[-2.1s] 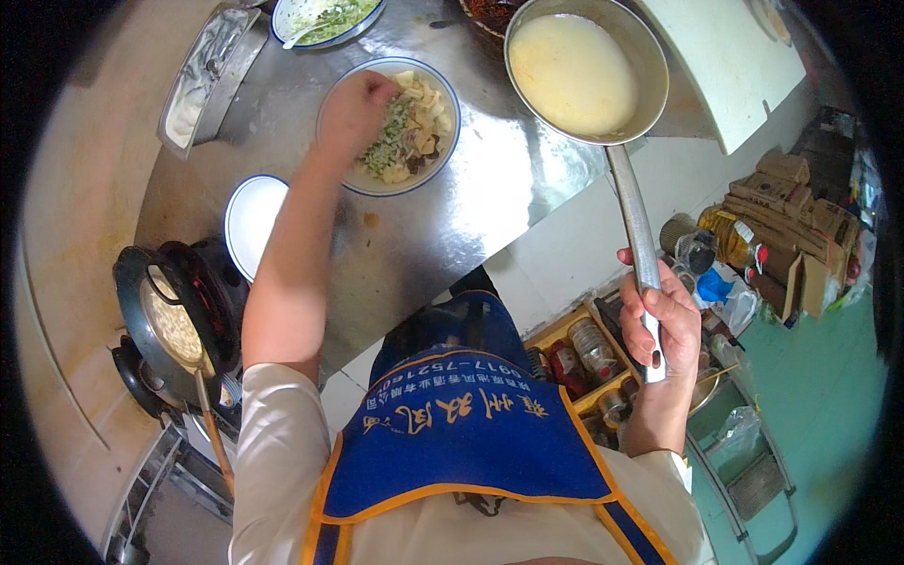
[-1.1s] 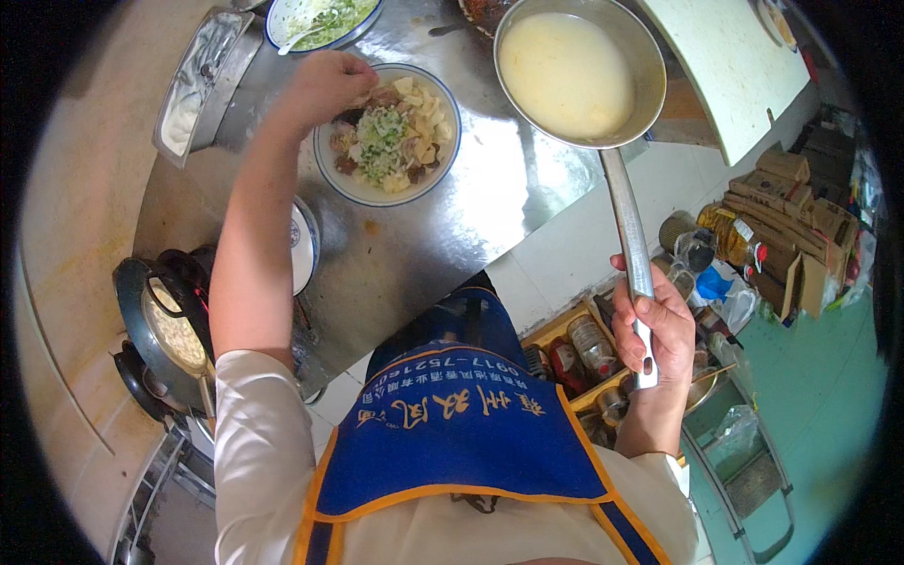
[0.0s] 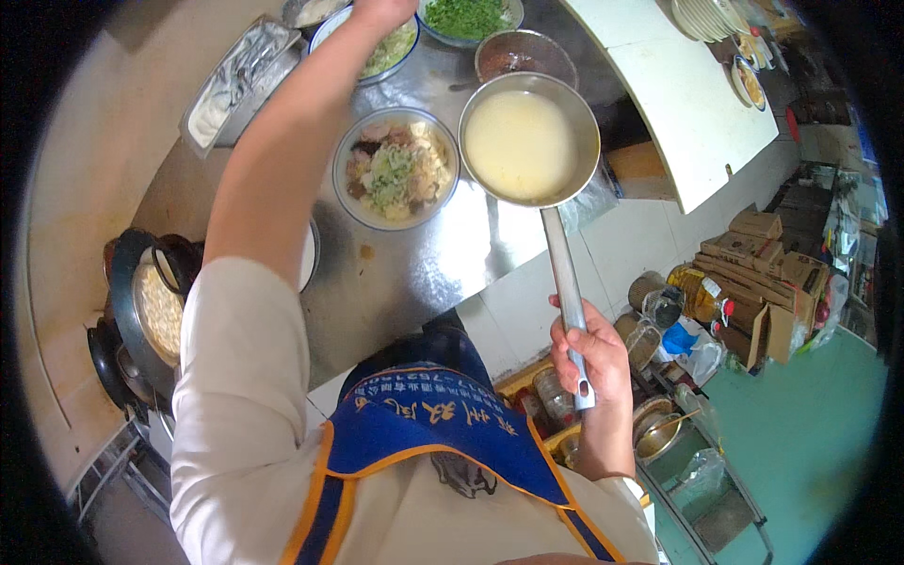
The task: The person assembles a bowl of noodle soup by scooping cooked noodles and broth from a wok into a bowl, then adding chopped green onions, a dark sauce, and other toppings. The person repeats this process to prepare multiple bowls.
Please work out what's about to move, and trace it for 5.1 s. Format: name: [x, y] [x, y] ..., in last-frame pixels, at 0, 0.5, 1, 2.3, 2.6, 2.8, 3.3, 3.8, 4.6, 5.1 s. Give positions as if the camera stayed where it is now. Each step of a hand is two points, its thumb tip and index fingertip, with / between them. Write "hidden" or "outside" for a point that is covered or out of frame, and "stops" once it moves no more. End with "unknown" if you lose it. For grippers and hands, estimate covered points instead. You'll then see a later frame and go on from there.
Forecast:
long-handled steel ladle: [533, 158] [472, 160] [434, 164] [419, 144] [441, 127] [459, 138] [492, 128] [467, 143] [157, 256] [137, 315]
left hand: outside [263, 320]/[263, 308] [281, 355]/[280, 347] [300, 363]/[302, 356] [301, 365]/[302, 358] [302, 363]/[304, 356] [303, 363]/[305, 355] [302, 367]/[305, 358] [288, 382]/[289, 375] [271, 416]/[272, 409]
right hand: [571, 331]/[556, 301] [533, 308]/[524, 279] [511, 295]/[509, 288] [493, 280]/[492, 267] [507, 272]/[507, 254] [520, 284]/[521, 274] [547, 296]/[537, 260] [518, 290]/[518, 270] [339, 401]/[320, 344] [205, 375]/[209, 350]

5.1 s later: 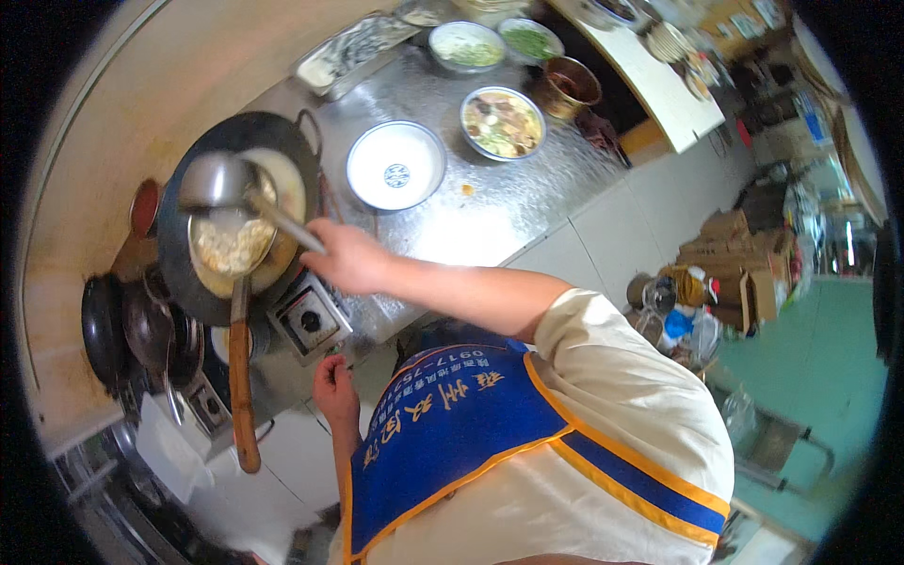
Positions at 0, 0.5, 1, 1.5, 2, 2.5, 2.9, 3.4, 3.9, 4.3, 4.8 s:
long-handled steel ladle: [226, 186] [248, 215] stops
blue-rimmed bowl of soup with toppings: [503, 124] [503, 124] [507, 123] [537, 121] [553, 119] [554, 120] [553, 119] [552, 120] [546, 124] stops
long metal sauce spoon: hidden hidden [538, 69] [556, 77] [561, 80] [573, 82] [544, 81] [517, 105] [538, 116] [543, 116] [548, 129]
left hand: [340, 365]/[341, 358] [391, 321]/[389, 316] [493, 106]/[480, 101] [540, 71]/[538, 76] [552, 88]/[548, 86] [563, 81]/[558, 83] [527, 65]/[532, 74] [491, 85]/[490, 97] [521, 107]/[520, 113] [540, 135]/[548, 126] [539, 146]/[545, 137]
right hand: [309, 258]/[314, 239] [480, 182]/[499, 169] [512, 151]/[498, 146] [539, 153]/[524, 148] [555, 153]/[541, 149] [556, 151]/[541, 149] [555, 151]/[540, 149] [554, 152]/[540, 149] [549, 158]/[539, 153] stops

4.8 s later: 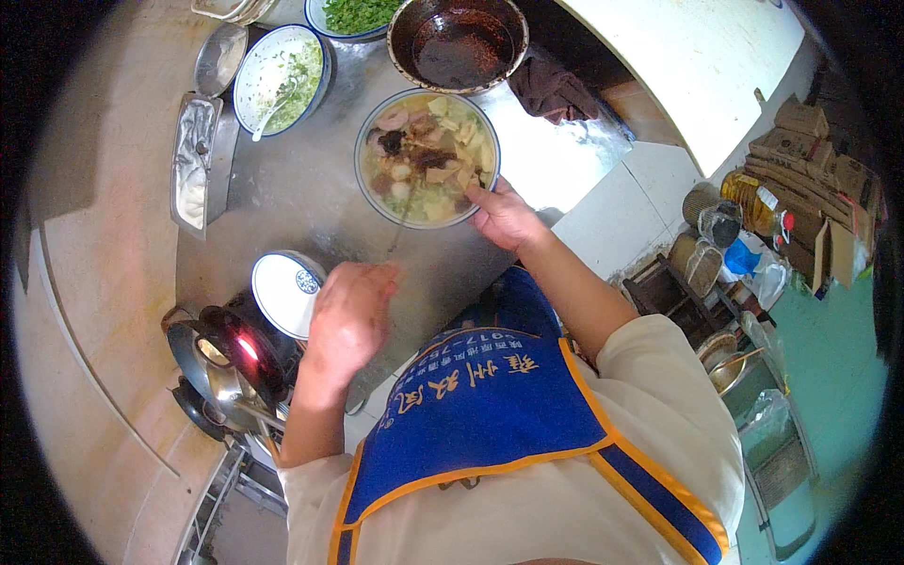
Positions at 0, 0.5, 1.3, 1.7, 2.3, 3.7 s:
blue-rimmed bowl of soup with toppings: [427, 158] [430, 158] [438, 161] [441, 161] [445, 159] [452, 159]
long metal sauce spoon: [404, 216] [382, 125] [417, 90] stops
white plastic spoon: [267, 121] [267, 121] [267, 121] [259, 99] [287, 79] [365, 177]
left hand: [380, 291]/[383, 273] [319, 187]/[336, 173] [267, 127]/[249, 132] [254, 127]/[250, 132] [285, 93]/[278, 99] [332, 224]/[333, 227]
right hand: [466, 188]/[467, 159] [471, 185]/[464, 165] [484, 191]/[473, 169] [490, 192]/[476, 170] stops

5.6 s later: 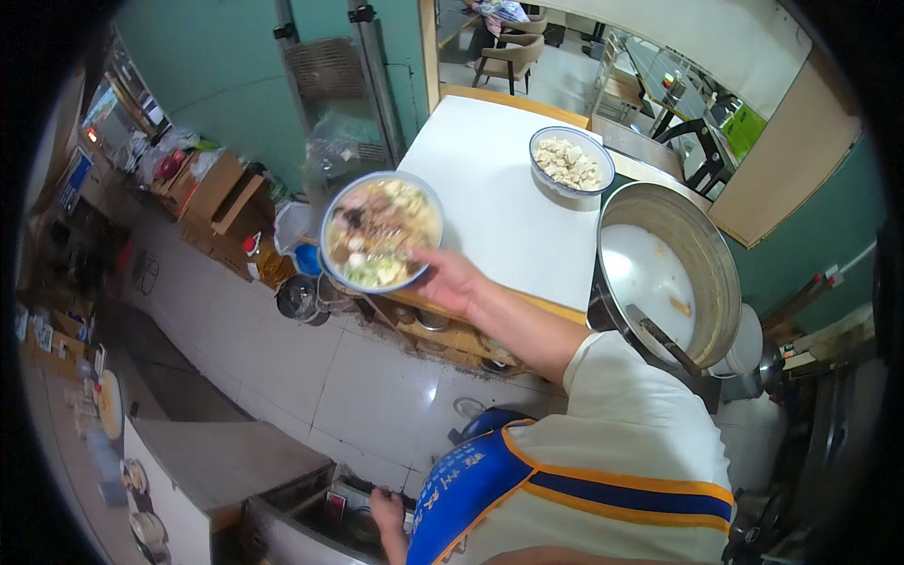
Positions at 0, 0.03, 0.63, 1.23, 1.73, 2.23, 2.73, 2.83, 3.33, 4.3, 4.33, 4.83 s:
blue-rimmed bowl of soup with toppings: [381, 232] [381, 235] [391, 183] [405, 156] hidden hidden hidden hidden hidden hidden hidden hidden
white bowl with blue rim and center motif: [278, 409] [278, 409] [278, 409] [278, 409] [278, 409] [278, 409] outside outside hidden hidden hidden hidden
left hand: [395, 493]/[385, 487] [392, 502]/[383, 497] [370, 556]/[369, 558] [387, 545]/[391, 550] outside unknown
right hand: [413, 245]/[403, 242] [411, 247]/[401, 241] [411, 195]/[402, 193] [386, 194]/[377, 193] outside outside outside outside outside outside outside unknown

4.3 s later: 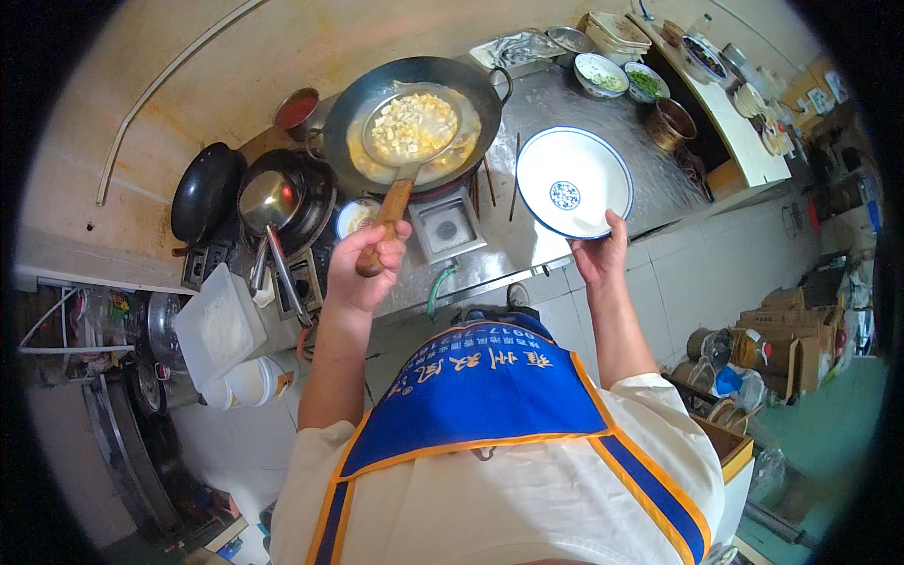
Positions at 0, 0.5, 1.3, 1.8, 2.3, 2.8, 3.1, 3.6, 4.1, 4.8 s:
white bowl with blue rim and center motif: [573, 184] [546, 154] [453, 105] [455, 80] [598, 189] [625, 185] [614, 159] [620, 166] stops
wooden-handled mesh strainer: [412, 131] [410, 131] [407, 70] [362, 29] [407, 113] [439, 131] [446, 120] [410, 125] [430, 117] [465, 111]
left hand: [386, 231]/[405, 221] [383, 218]/[405, 207] [372, 325]/[358, 259] [369, 317]/[331, 259] [392, 254]/[391, 231] [420, 244]/[433, 224] [483, 202]/[484, 199] [442, 181]/[459, 195] [476, 164]/[485, 176] [519, 158]/[529, 165]
right hand: [609, 210]/[587, 198] [581, 173]/[563, 165] [460, 102]/[472, 107] [490, 90]/[478, 87] [616, 215]/[604, 200] [636, 211]/[629, 199] [621, 185]/[615, 177] [741, 147]/[740, 148] [773, 158]/[771, 161] [764, 152]/[763, 151]

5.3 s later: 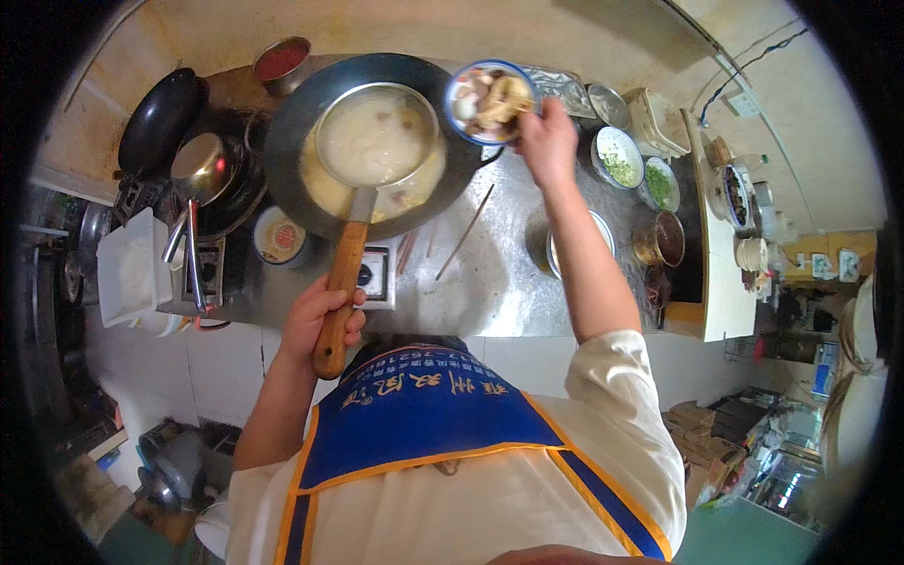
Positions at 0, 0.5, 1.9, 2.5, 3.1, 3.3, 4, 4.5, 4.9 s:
wooden-handled mesh strainer: [376, 141] [364, 154] stops
small blue-rimmed topping dish: [490, 103] [420, 107] [273, 239] stops
bunch of white glass noodles: hidden hidden [123, 289] [136, 272] [74, 286] [45, 281] [119, 273] [129, 271] [123, 263]
left hand: [340, 292]/[354, 275] [297, 292]/[320, 278] [144, 320]/[137, 313] [149, 281]/[146, 281] [67, 273]/[66, 263] [42, 275]/[39, 262] [129, 271]/[128, 263] [139, 261]/[142, 249] [152, 267]/[152, 256]
right hand: [529, 114]/[531, 115] [451, 104]/[460, 100] [319, 244]/[320, 250] [285, 283]/[306, 274] [68, 281]/[56, 252] [44, 296]/[31, 266] [125, 270]/[126, 254] [112, 257]/[121, 261] [102, 269]/[107, 265]

